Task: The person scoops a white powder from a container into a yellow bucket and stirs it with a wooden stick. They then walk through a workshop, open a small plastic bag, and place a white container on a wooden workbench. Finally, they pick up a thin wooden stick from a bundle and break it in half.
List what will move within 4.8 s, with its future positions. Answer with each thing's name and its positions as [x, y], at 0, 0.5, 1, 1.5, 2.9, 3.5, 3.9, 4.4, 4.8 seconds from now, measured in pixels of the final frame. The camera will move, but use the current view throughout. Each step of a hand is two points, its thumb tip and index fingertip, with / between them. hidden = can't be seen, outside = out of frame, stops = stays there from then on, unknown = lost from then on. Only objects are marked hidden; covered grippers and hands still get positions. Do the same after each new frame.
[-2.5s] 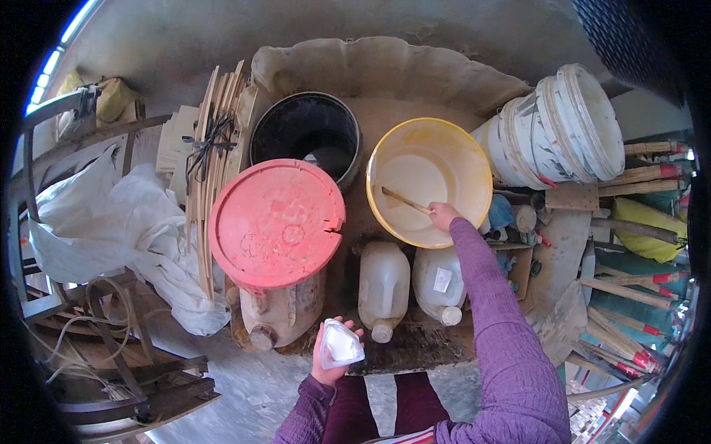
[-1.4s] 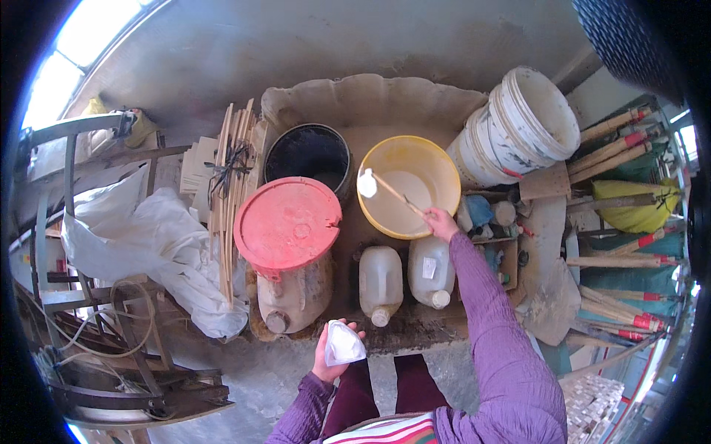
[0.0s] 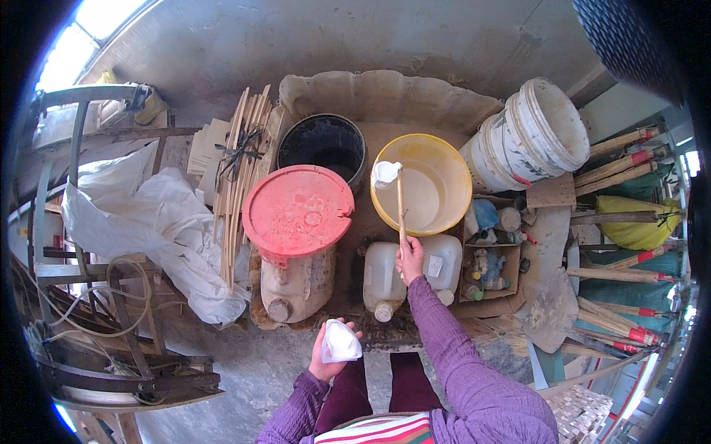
white scoop with long wooden handle: [400, 198] [391, 196] [414, 171] [503, 159] [535, 156] [549, 154] stops
small clear plastic bag: [340, 343] [338, 345] [353, 296] [433, 161] [462, 153] [461, 157] [461, 159] stops
left hand: [325, 323]/[341, 319] [323, 326]/[339, 321] [330, 282]/[350, 274] [405, 156]/[426, 142] [428, 141]/[454, 128] [427, 148]/[453, 137] [427, 149]/[453, 138] stops
right hand: [403, 238]/[400, 237] [391, 235]/[388, 235] [421, 220]/[419, 216] [540, 236]/[543, 220] [597, 234]/[607, 223] [609, 236]/[621, 225] stops

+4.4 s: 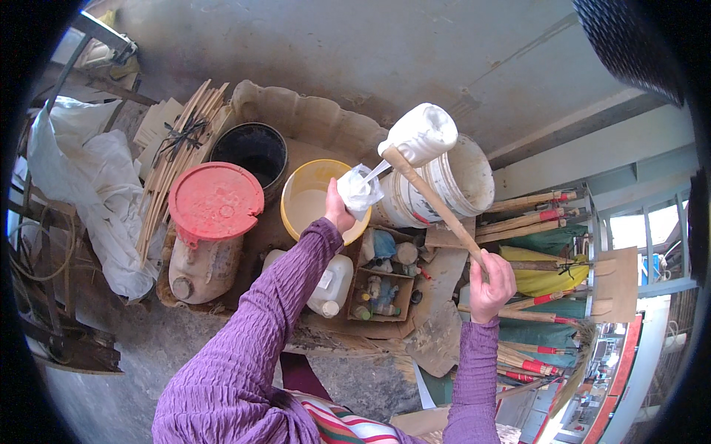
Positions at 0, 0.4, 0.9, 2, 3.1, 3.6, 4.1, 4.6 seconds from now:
white scoop with long wooden handle: [421, 186] [421, 189] [422, 188] [403, 204] [388, 226] [352, 236] stops
small clear plastic bag: [359, 190] [359, 190] [358, 191] [347, 203] [325, 214] [288, 228] [288, 237] [288, 248]
left hand: [335, 177]/[358, 171] [334, 177]/[358, 171] [334, 178]/[357, 172] [322, 188]/[347, 183] [301, 202]/[323, 195] [265, 218]/[286, 209] [266, 228]/[288, 217] [267, 248]/[291, 232]
right hand: [475, 260]/[485, 252] [474, 262]/[484, 253] [472, 263]/[483, 254] [426, 279]/[430, 271] [407, 263]/[394, 265] [362, 239]/[357, 239] [342, 254]/[335, 252] [318, 257]/[313, 259]

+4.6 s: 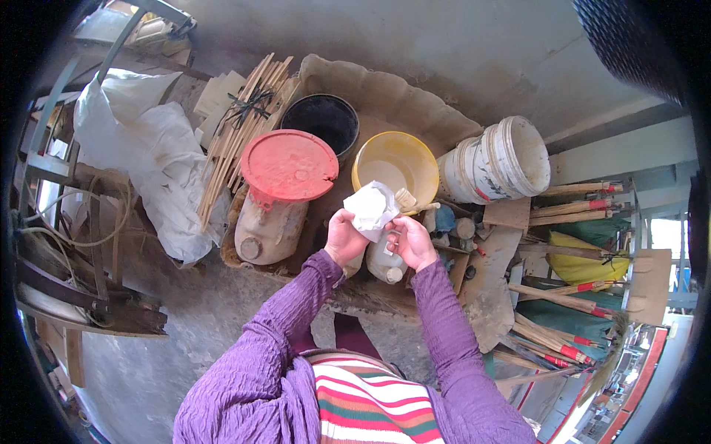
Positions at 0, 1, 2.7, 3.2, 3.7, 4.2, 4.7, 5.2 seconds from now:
small clear plastic bag: [371, 209] [341, 249] [398, 306] [402, 302] [413, 317] [412, 305] [414, 308] [418, 308]
round red bucket lid: [289, 165] [289, 165] [303, 157] [402, 154] [395, 170] stops
left hand: [353, 208]/[375, 194] [323, 241]/[331, 242] [288, 182]/[283, 182] [373, 167]/[365, 166] [371, 186]/[362, 193] [373, 203]/[366, 209] [402, 209]/[410, 188] [394, 217]/[399, 204]
right hand: [398, 219]/[393, 220] [358, 247]/[358, 248] [411, 312]/[409, 308] [415, 315]/[414, 312] [421, 326]/[420, 323] [423, 316]/[422, 313] [422, 320]/[423, 317] [424, 321]/[424, 318]

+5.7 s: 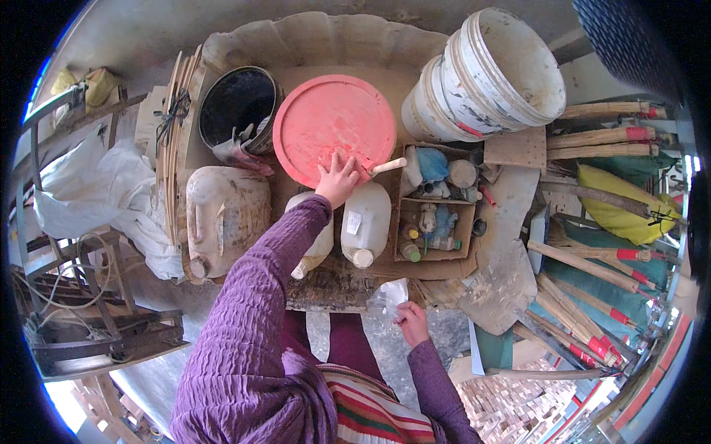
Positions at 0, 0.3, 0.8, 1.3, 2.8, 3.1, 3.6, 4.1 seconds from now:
small clear plastic bag: [390, 297] [383, 293] [387, 290] [387, 288] [303, 332] [233, 373] [191, 411] [193, 431]
left hand: [351, 187]/[354, 173] [356, 188]/[358, 173] [303, 154]/[273, 138] [308, 155]/[299, 122] [227, 322]/[232, 324] [191, 373]/[197, 370] [189, 413]/[189, 411] outside
right hand: [399, 311]/[399, 308] [393, 307]/[393, 303] [395, 308]/[395, 304] [399, 304]/[398, 300] [316, 331]/[311, 327] [233, 367]/[229, 365] [179, 409]/[179, 409] [184, 432]/[186, 432]

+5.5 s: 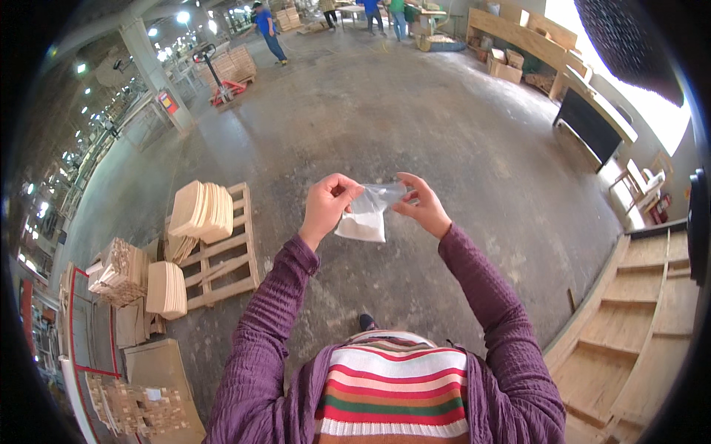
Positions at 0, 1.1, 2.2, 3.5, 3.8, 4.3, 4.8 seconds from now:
small clear plastic bag: [366, 214] [343, 76] [359, 104] [473, 423] outside outside outside
left hand: [362, 187]/[357, 189] [343, 63]/[338, 65] [366, 85]/[362, 84] [493, 429]/[495, 428] outside [532, 443]/[532, 441] [538, 438]/[536, 435]
right hand: [397, 207]/[401, 179] [355, 77]/[354, 71] [370, 105]/[376, 101] outside outside outside outside

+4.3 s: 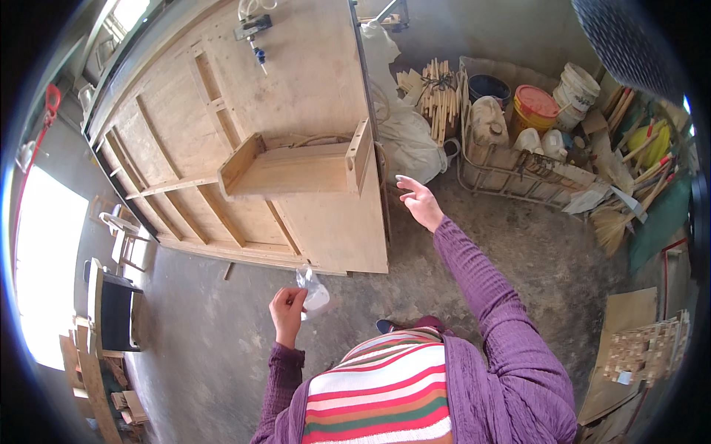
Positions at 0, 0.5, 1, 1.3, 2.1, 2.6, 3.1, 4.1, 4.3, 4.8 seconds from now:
small clear plastic bag: [312, 292] [311, 284] [343, 275] [339, 282] [302, 375] outside outside outside outside outside
left hand: [304, 292]/[303, 293] [297, 290]/[297, 293] [324, 287]/[325, 290] [324, 292]/[325, 294] [298, 383]/[296, 386] outside outside outside outside outside
right hand: [408, 201]/[398, 177] [388, 182]/[376, 170] [383, 182]/[372, 161] [389, 189]/[374, 174] [293, 366]/[293, 363] [261, 442]/outside outside outside outside unknown

